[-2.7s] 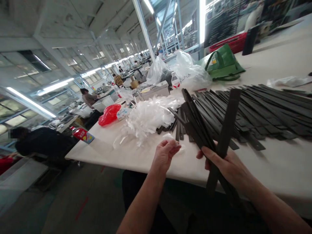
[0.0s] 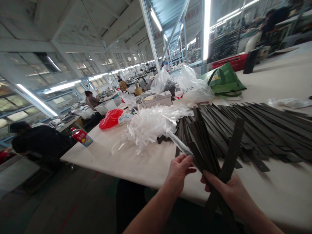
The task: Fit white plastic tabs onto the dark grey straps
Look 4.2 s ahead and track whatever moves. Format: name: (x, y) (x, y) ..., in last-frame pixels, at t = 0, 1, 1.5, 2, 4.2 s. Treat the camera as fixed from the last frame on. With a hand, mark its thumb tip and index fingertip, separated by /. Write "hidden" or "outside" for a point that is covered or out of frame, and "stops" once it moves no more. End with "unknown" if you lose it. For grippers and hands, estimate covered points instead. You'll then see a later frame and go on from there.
bunch of dark grey straps: (215, 170) (211, 178) (216, 175) (239, 170) (225, 161)
dark grey strap: (201, 166) (189, 165) (184, 160) (184, 150) hidden
white plastic sleeve tab: (180, 144) (182, 157) (184, 161) (185, 151) hidden
left hand: (190, 153)/(194, 157) (176, 150)/(177, 148) (182, 152)/(183, 153) (179, 140)/(179, 141) (140, 156)/(139, 153)
right hand: (202, 169)/(203, 181) (200, 177)/(201, 189) (202, 171)/(200, 177) (218, 170)/(218, 168) (218, 161)/(211, 168)

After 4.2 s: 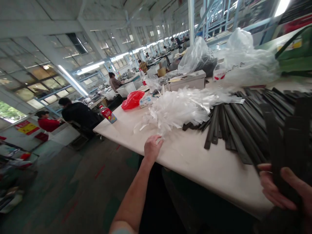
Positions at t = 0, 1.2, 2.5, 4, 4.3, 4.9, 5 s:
bunch of dark grey straps: (292, 169) (294, 177) (263, 160) (252, 174) (251, 172) (251, 169) (259, 171)
dark grey strap: hidden hidden hidden (227, 163) (229, 163) (232, 163) (240, 167)
white plastic sleeve tab: hidden (169, 121) (237, 174) (188, 118) (190, 120) (212, 134) (226, 145)
left hand: (162, 140)/(162, 138) (183, 127)/(183, 128) (237, 191)/(239, 193) (188, 115)/(191, 119) (189, 115)/(192, 120) (232, 150)/(232, 153) (250, 165)/(247, 167)
right hand: (277, 166)/(259, 171) (273, 167)/(258, 169) (244, 178)/(238, 169) (245, 191)/(245, 205) unknown

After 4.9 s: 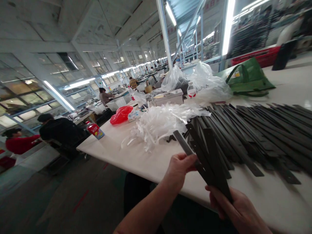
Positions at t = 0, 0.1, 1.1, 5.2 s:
dark grey strap: (201, 169) (207, 171) (207, 172) hidden
white plastic sleeve tab: (184, 144) (195, 153) (199, 162) hidden
left hand: (198, 157)/(200, 160) (210, 168)/(211, 171) (200, 163)/(200, 159) (155, 140)/(156, 141)

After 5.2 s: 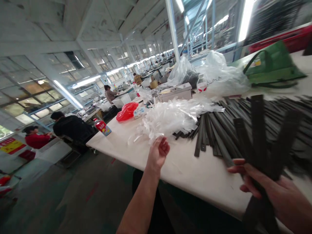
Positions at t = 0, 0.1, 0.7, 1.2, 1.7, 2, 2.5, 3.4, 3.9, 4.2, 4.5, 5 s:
bunch of dark grey straps: hidden (258, 173) (305, 165) (276, 162) (258, 164) (256, 165) (253, 168) (251, 172) (264, 166) (248, 167) (254, 167) (258, 176)
white plastic sleeve tab: (159, 135) (194, 143) (251, 169) (241, 175) (235, 178) (232, 177) (231, 180) (232, 185) (219, 172) (215, 166) (218, 164) (196, 136)
left hand: (162, 137)/(164, 139) (196, 149)/(197, 151) (229, 190)/(234, 197) (248, 190)/(244, 193) (244, 184)/(234, 184) (248, 195)/(239, 185) (249, 202)/(240, 200) (248, 210)/(250, 217) (238, 193)/(239, 197) (224, 166)/(226, 170) (232, 172)/(240, 175) (198, 134)/(198, 138)

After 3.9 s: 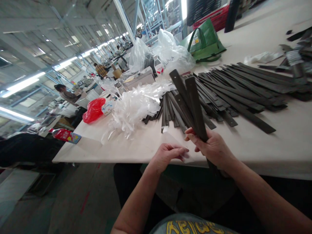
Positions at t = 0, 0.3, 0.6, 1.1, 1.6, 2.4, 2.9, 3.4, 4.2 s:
bunch of dark grey straps: (198, 124) (191, 128) (193, 127) (196, 132) (190, 136) (189, 136) (193, 139) stops
dark grey strap: hidden hidden hidden (187, 135) (182, 140) (180, 140) stops
white plastic sleeve tab: (175, 138) (171, 135) (173, 133) (153, 116) (152, 114) (157, 119) (166, 124) (169, 132) (176, 137)
left hand: (186, 149)/(188, 151) (175, 133)/(178, 135) (180, 135)/(187, 135) (152, 113)/(156, 117) (150, 111)/(155, 114) (164, 122)/(166, 124) (178, 135)/(180, 138) (169, 128)/(174, 130) (164, 126)/(167, 127)
right hand: (189, 135)/(187, 133) (181, 142)/(182, 141) (184, 138)/(186, 140) (189, 135)/(185, 145) (182, 142)/(181, 151) (180, 141)/(178, 150) (181, 143)/(185, 155) (179, 143)/(183, 154) (179, 143)/(181, 152)

